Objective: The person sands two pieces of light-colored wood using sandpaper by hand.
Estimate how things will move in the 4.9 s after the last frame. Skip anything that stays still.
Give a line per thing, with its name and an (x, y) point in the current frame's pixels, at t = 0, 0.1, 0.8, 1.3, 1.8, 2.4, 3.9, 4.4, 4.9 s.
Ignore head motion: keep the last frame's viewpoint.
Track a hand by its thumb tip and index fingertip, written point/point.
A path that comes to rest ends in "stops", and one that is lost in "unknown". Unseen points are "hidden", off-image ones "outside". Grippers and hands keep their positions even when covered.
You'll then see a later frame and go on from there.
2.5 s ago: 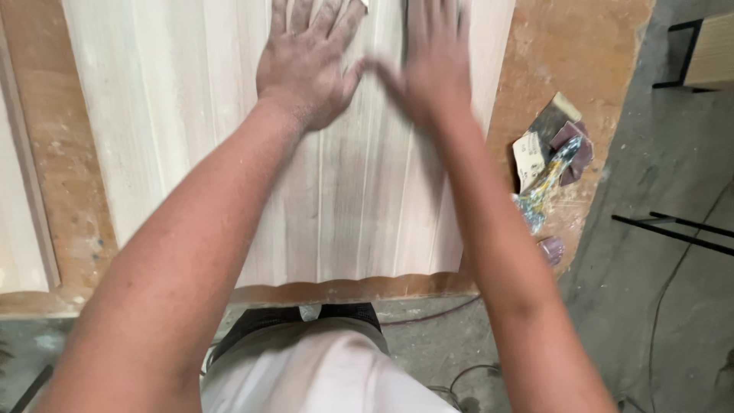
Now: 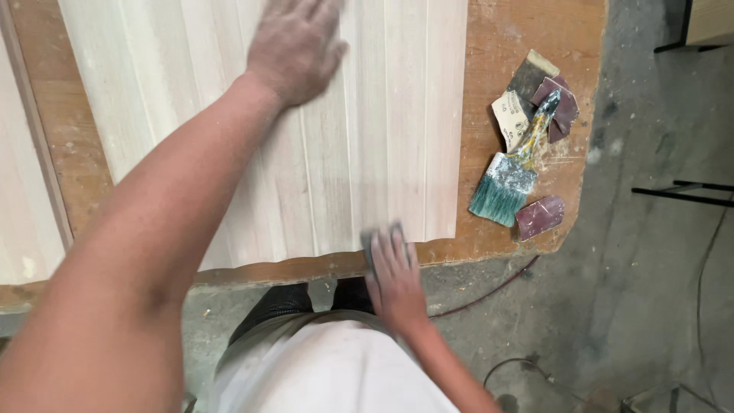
gray sandpaper pad: (383, 252) (393, 292) (393, 238) (389, 223) (377, 79) outside hidden (371, 137) (373, 148)
left hand: (360, 64)/(357, 8) (383, 114)/(392, 53) (315, 96)/(312, 35) (311, 86)/(301, 21) (310, 90)/(300, 34) (309, 83)/(299, 19) unknown
right hand: (367, 268)/(373, 234) (383, 308)/(390, 276) (381, 249)/(389, 215) (373, 235)/(379, 204) (358, 95)/(365, 54) outside (358, 85)/(368, 73) (356, 159)/(356, 121) unknown

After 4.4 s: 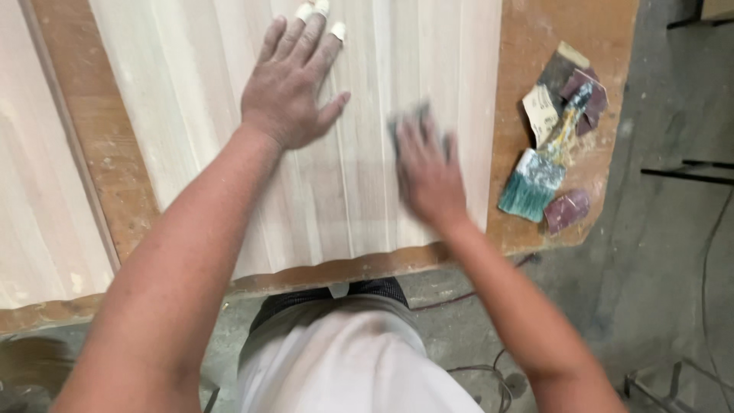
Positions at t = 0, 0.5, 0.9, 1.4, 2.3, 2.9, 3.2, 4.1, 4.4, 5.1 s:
gray sandpaper pad: (412, 138) (414, 149) (415, 159) (421, 90) (468, 256) (362, 70) (376, 243) (371, 140) outside outside
left hand: (349, 93)/(338, 30) (349, 94)/(341, 27) (349, 92)/(341, 28) (349, 91)/(343, 25) (378, 269)/(397, 208) (305, 98)/(259, 37) (306, 96)/(264, 37) (304, 96)/(257, 26) stops

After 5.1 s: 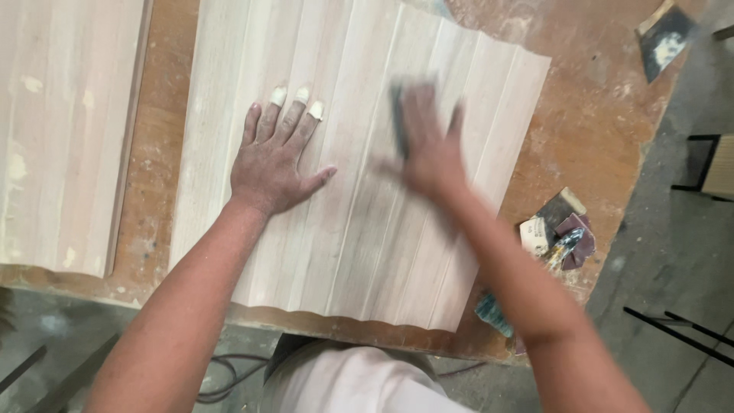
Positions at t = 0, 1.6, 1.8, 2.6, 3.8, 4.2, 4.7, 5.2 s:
gray sandpaper pad: (412, 115) (364, 273) (394, 173) hidden (389, 164) (398, 166) (396, 202) (416, 119)
right hand: (366, 153)/(401, 80) (323, 310)/(352, 248) (345, 195)/(390, 141) unknown

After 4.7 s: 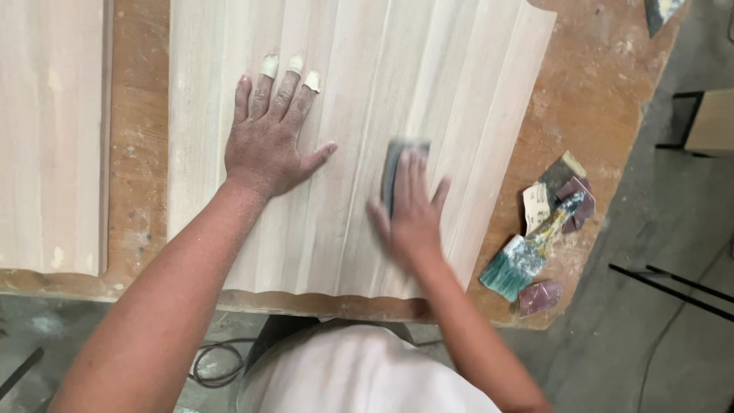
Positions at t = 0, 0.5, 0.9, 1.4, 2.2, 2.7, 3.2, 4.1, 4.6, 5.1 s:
gray sandpaper pad: (405, 177) (421, 87) (374, 295) (400, 196) (383, 204) (410, 39) (412, 30) (417, 13) (411, 198) (407, 345)
left hand: (336, 145)/(312, 75) (337, 147)/(310, 76) (338, 146)/(312, 76) (338, 147)/(312, 86) (331, 144)/(311, 73) (329, 145)/(309, 75) (332, 144)/(310, 74) (334, 143)/(310, 73) (334, 145)/(309, 74) (418, 152)/(432, 88)
right hand: (369, 196)/(408, 153) (387, 103)/(428, 60) (349, 307)/(380, 272) (396, 224)/(374, 180) (334, 238)/(369, 170) (352, 87)/(397, 19) unknown

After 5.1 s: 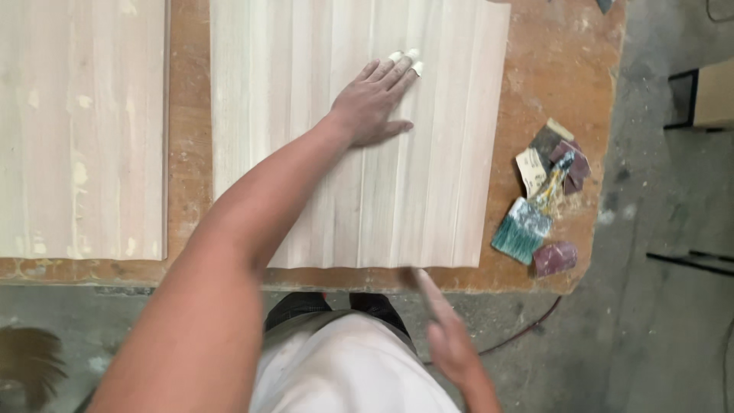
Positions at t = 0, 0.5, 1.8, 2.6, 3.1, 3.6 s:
gray sandpaper pad: (427, 296) (461, 336) (358, 273) (366, 278) (363, 227) (361, 175)
left hand: (411, 124)/(414, 70) (380, 374)/(412, 318) (392, 292)/(373, 249) (406, 289)/(376, 255) unknown
right hand: (433, 321)/(419, 271) (468, 347)/(467, 334) (418, 137)/(450, 103) (414, 141)/(448, 104) (416, 138)/(449, 104) (417, 136)/(451, 99)

